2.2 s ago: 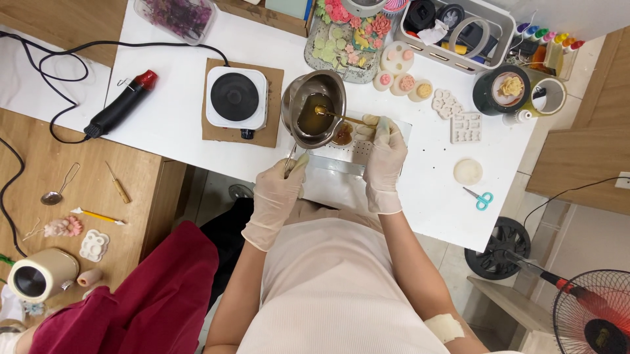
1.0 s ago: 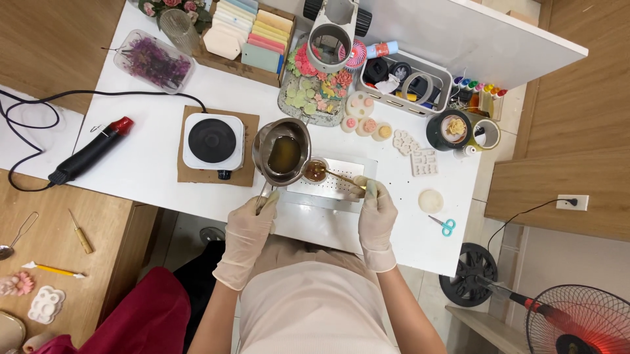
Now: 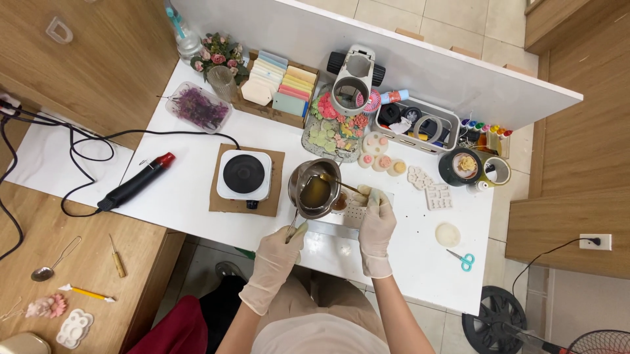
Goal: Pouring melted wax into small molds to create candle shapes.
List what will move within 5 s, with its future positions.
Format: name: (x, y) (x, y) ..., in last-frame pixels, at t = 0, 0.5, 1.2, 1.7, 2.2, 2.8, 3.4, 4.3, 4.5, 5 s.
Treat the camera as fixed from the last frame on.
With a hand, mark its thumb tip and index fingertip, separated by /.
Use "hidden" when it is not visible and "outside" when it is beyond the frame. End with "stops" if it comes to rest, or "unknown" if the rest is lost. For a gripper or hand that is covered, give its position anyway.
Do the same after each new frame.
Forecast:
steel melting pot with handle: (316, 188) (318, 189) (321, 189) (314, 189) (307, 186) (307, 186) (308, 185) (307, 185) stops
long gold spoon: (345, 185) (342, 188) (350, 190) (359, 203) (362, 207) (361, 201) (336, 189) (343, 192) (351, 197) (355, 205)
right hand: (373, 194)/(363, 190) (372, 193)/(359, 191) (383, 194)/(369, 193) (395, 207)/(384, 206) (390, 215)/(382, 211) (391, 208)/(382, 205) (365, 191)/(353, 190) (378, 192)/(368, 191) (389, 199)/(377, 198) (386, 216)/(381, 214)

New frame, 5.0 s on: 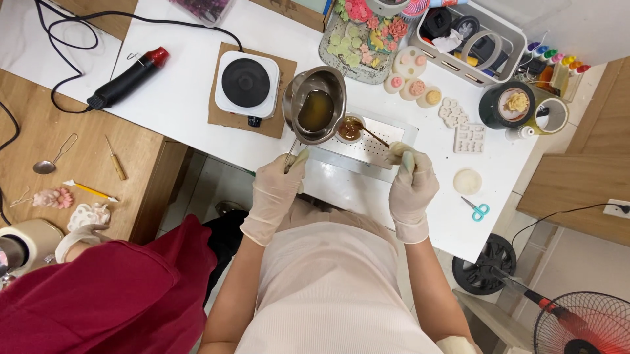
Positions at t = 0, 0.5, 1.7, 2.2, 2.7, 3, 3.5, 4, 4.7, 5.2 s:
long gold spoon: (374, 136) (372, 135) (346, 119) (371, 131) (369, 135) (366, 139) (357, 121) (351, 121) (362, 130) (373, 140)
right hand: (408, 153)/(402, 150) (402, 149)/(395, 148) (390, 121)/(374, 121) (417, 136)/(402, 135) (396, 152)/(394, 151) (390, 152)/(389, 151) (398, 127)/(383, 126) (384, 122)/(369, 123) (407, 134)/(390, 134) (407, 149)/(395, 147)

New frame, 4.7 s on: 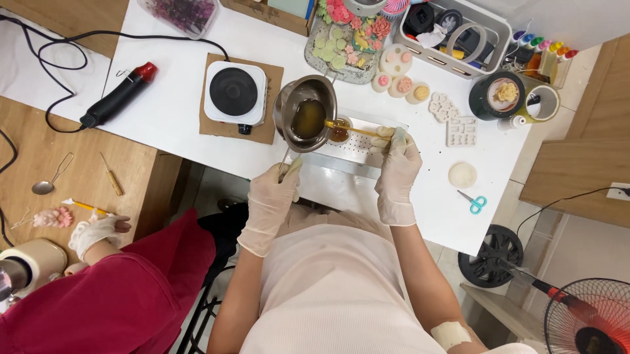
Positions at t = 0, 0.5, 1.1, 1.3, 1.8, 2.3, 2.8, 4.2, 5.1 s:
long gold spoon: (355, 130) (366, 139) (364, 133) (351, 122) (340, 120) (351, 124) (364, 133) (345, 122) (373, 133)
right hand: (400, 131)/(383, 132) (401, 146)/(388, 145) (399, 141)/(388, 138) (389, 127)/(376, 126) (378, 117)/(362, 122) (397, 124)/(381, 125) (401, 136)/(388, 137) (385, 123)/(371, 125) (419, 136)/(405, 135)

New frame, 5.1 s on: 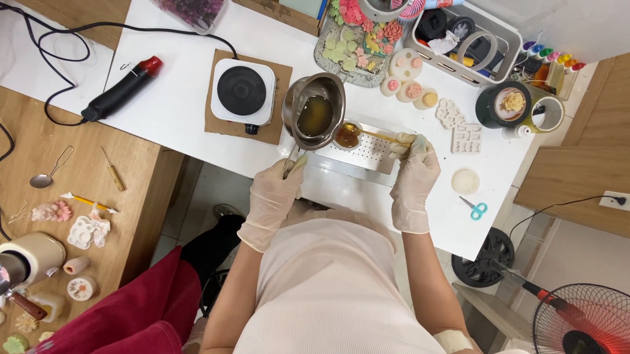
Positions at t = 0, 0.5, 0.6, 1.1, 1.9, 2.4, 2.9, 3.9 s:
long gold spoon: (374, 135) (372, 141) (373, 141) (369, 133) (347, 123) (352, 127) (373, 143) (370, 136)
right hand: (420, 138)/(406, 137) (405, 153)/(398, 152) (402, 156)/(398, 156) (406, 143)/(396, 139) (385, 125)/(370, 126) (395, 129)/(380, 130) (419, 147)/(405, 147) (413, 145)/(398, 145)

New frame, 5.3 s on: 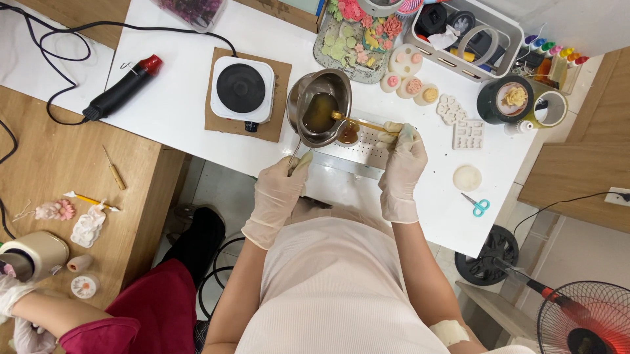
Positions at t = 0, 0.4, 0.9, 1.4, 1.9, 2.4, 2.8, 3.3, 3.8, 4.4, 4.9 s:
long gold spoon: (361, 123) (376, 138) (369, 145) (361, 126) (353, 124) (352, 126) (370, 135) (375, 141) (375, 139) (353, 127) (349, 126)
right hand: (407, 127)/(392, 127) (420, 145)/(407, 144) (388, 161)/(389, 161) (404, 134)/(391, 132) (386, 126)/(373, 126) (396, 125)/(380, 127) (417, 137)/(401, 138) (411, 157)/(403, 157) (408, 151)/(398, 149) (385, 130)/(374, 129) (390, 123)/(375, 125)

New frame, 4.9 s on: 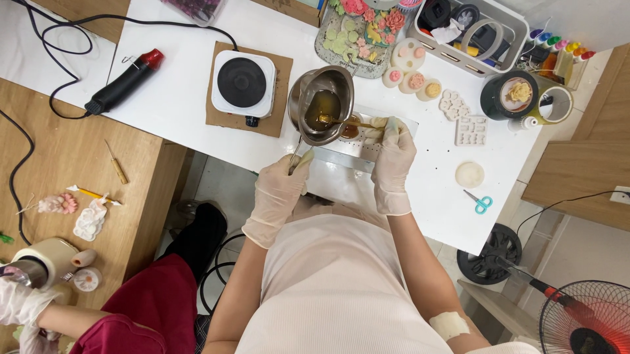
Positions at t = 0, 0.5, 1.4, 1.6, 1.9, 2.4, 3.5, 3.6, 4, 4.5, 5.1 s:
long gold spoon: (351, 123) (364, 126) (372, 139) (380, 132) (360, 125) (351, 124) (377, 133) (377, 134) (373, 137) (358, 123) (353, 121)
right hand: (392, 120)/(377, 122) (412, 128)/(395, 128) (397, 153)/(394, 153) (421, 145)/(410, 142) (400, 132)/(388, 131) (388, 124)/(374, 125) (419, 136)/(404, 137) (416, 140)/(403, 140) (392, 153)/(393, 153) (394, 129)/(382, 128) (392, 121)/(377, 123)

